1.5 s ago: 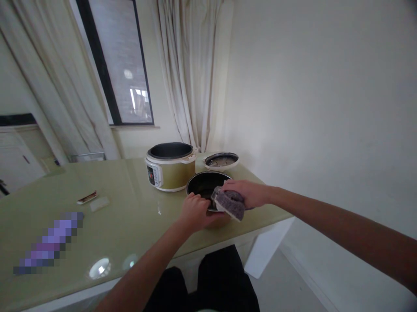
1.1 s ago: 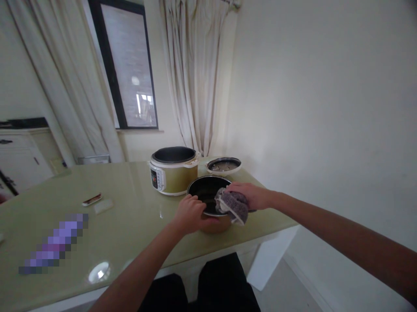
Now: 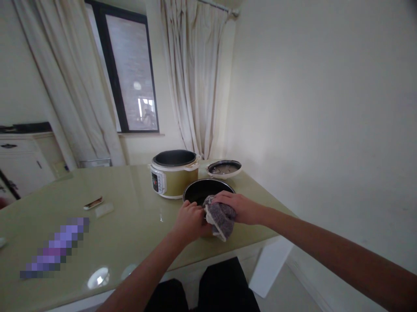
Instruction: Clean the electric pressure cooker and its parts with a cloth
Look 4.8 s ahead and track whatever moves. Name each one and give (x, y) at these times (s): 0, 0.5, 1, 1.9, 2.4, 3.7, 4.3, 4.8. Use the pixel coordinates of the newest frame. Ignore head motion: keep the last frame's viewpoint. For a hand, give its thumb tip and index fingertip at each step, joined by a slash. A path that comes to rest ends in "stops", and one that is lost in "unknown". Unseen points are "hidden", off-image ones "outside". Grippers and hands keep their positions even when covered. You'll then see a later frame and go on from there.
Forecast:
copper-colored inner pot: (208, 206) (207, 205) (203, 205) (202, 207) (194, 212) (199, 210) (198, 211) (201, 207)
purple-gray patterned cloth: (220, 216) (218, 217) (220, 214) (231, 209) (224, 217) (230, 213) stops
left hand: (211, 223)/(202, 220) (210, 222)/(203, 222) (209, 224)/(207, 221) (212, 229)/(200, 226) (220, 224)/(212, 222) (216, 228)/(215, 224) (202, 226)/(202, 227) (200, 217)/(194, 226)
right hand: (226, 218)/(213, 205) (221, 219)/(212, 203) (219, 227)/(219, 206) (236, 194)/(230, 192) (228, 204)/(226, 200) (233, 198)/(227, 199) stops

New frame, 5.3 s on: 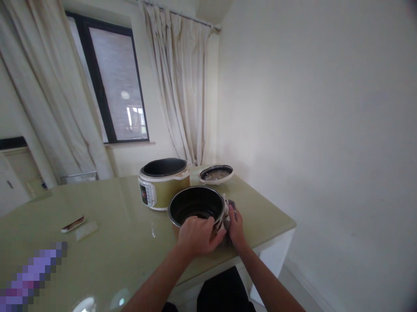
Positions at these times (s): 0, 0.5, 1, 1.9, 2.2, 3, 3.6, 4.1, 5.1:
copper-colored inner pot: (196, 215) (194, 213) (195, 212) (196, 211) (199, 211) stops
purple-gray patterned cloth: (227, 217) (225, 213) (221, 221) (225, 217) (224, 220) (227, 219) (227, 222) (227, 223) (212, 217)
left hand: (220, 227)/(209, 228) (223, 221)/(215, 222) (203, 219)/(196, 226) (218, 218)/(212, 221) (208, 223)/(202, 223) (203, 223)/(198, 225) (223, 221)/(212, 219) (226, 211)/(215, 213) (208, 218)/(200, 227)
right hand: (229, 204)/(224, 202) (226, 205)/(222, 203) (228, 204)/(223, 202) (226, 206)/(223, 204) (230, 205)/(226, 202) (232, 205)/(229, 201) (232, 206)/(229, 203) (228, 209)/(226, 206) (211, 220)/(209, 211)

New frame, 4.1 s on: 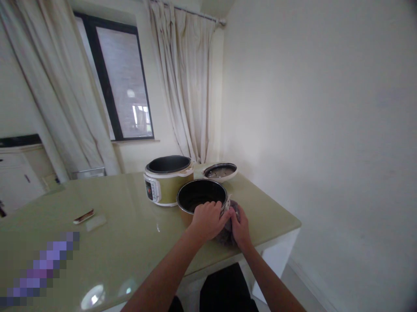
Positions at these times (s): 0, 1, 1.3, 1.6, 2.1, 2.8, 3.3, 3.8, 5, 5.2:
copper-colored inner pot: (202, 206) (197, 209) (192, 211) (192, 212) (193, 211) stops
purple-gray patterned cloth: (230, 223) (215, 216) (226, 211) (221, 222) (223, 213) (220, 213) (206, 221) (202, 200) (194, 176) (192, 182)
left hand: (230, 210)/(219, 212) (211, 216)/(203, 226) (200, 215)/(193, 225) (202, 210)/(196, 221) (196, 210)/(192, 222) (180, 204)/(182, 196) (182, 213)/(180, 198) (193, 198)/(187, 185) (175, 157)/(172, 154) (176, 165)/(166, 169)
right hand: (231, 208)/(230, 205) (214, 219)/(213, 210) (220, 204)/(218, 201) (209, 213)/(213, 209) (211, 205)/(215, 203) (218, 203)/(215, 196) (208, 189)/(203, 189) unknown

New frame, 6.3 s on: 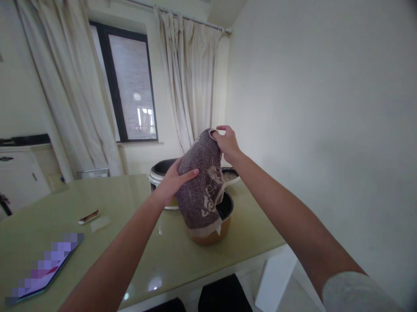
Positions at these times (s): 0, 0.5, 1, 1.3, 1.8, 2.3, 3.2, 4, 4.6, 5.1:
purple-gray patterned cloth: (201, 185) (181, 194) (171, 192) (177, 194) (175, 227) (185, 240) (189, 237) (197, 242) (193, 239) (191, 241)
left hand: (199, 169)/(191, 157) (181, 183)/(182, 160) (178, 179)/(179, 148) (176, 178)/(186, 156) (174, 222)/(191, 209) (202, 238)/(194, 220) (191, 224)/(195, 213) (198, 225)/(198, 220) (195, 223)/(193, 219) (194, 227)/(195, 220)
right hand: (209, 132)/(214, 129) (203, 167)/(208, 163) (186, 189)/(182, 167) (189, 172)/(183, 166) (190, 217)/(199, 205) (215, 230)/(223, 222) (218, 210)/(218, 214) (218, 204)/(216, 214) (222, 200)/(220, 210) (220, 199)/(222, 210)

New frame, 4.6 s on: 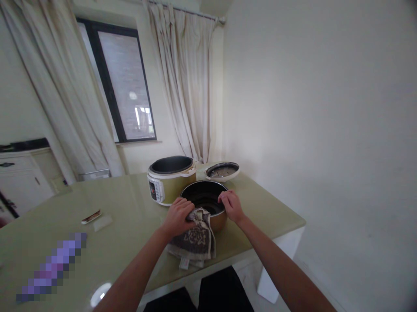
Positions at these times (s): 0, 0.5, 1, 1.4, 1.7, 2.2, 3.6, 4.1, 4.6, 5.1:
purple-gray patterned cloth: (193, 235) (191, 237) (200, 238) (194, 233) (202, 240) (195, 235) (193, 232) (205, 236) (198, 233) (191, 231)
left hand: (195, 219)/(193, 216) (194, 223)/(194, 216) (195, 222)/(197, 218) (194, 216)/(192, 215) (205, 220)/(199, 219) (197, 219)/(193, 216) (198, 216)/(193, 213) (212, 220)/(204, 216) (201, 216)/(199, 213) (192, 216)/(191, 214)
right hand: (220, 196)/(219, 206) (218, 195)/(221, 205) (211, 203)/(215, 214) (220, 195)/(220, 207) (213, 207)/(213, 218) (221, 197)/(219, 206) (222, 195)/(221, 204) (215, 208)/(215, 213) (217, 200)/(219, 210) (220, 193)/(223, 203)

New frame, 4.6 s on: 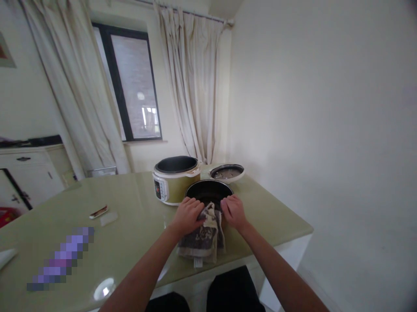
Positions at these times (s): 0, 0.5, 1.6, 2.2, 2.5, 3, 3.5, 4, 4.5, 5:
purple-gray patterned cloth: (201, 232) (194, 230) (206, 233) (198, 232) (209, 233) (212, 234) (201, 229) (212, 233) (207, 230) (209, 230)
left hand: (205, 216)/(202, 213) (195, 215)/(195, 213) (213, 220)/(208, 213) (198, 217)/(201, 206) (213, 218)/(209, 213) (216, 217)/(211, 215) (200, 212)/(201, 210) (217, 216)/(210, 212) (210, 212)/(205, 209) (210, 219)/(207, 210)
right hand: (222, 200)/(223, 210) (225, 194)/(227, 204) (219, 201)/(222, 210) (224, 195)/(229, 205) (228, 193)/(228, 205) (221, 197)/(222, 207) (225, 189)/(228, 201) (219, 196)/(224, 206) (224, 191)/(225, 202) (223, 194)/(227, 206)

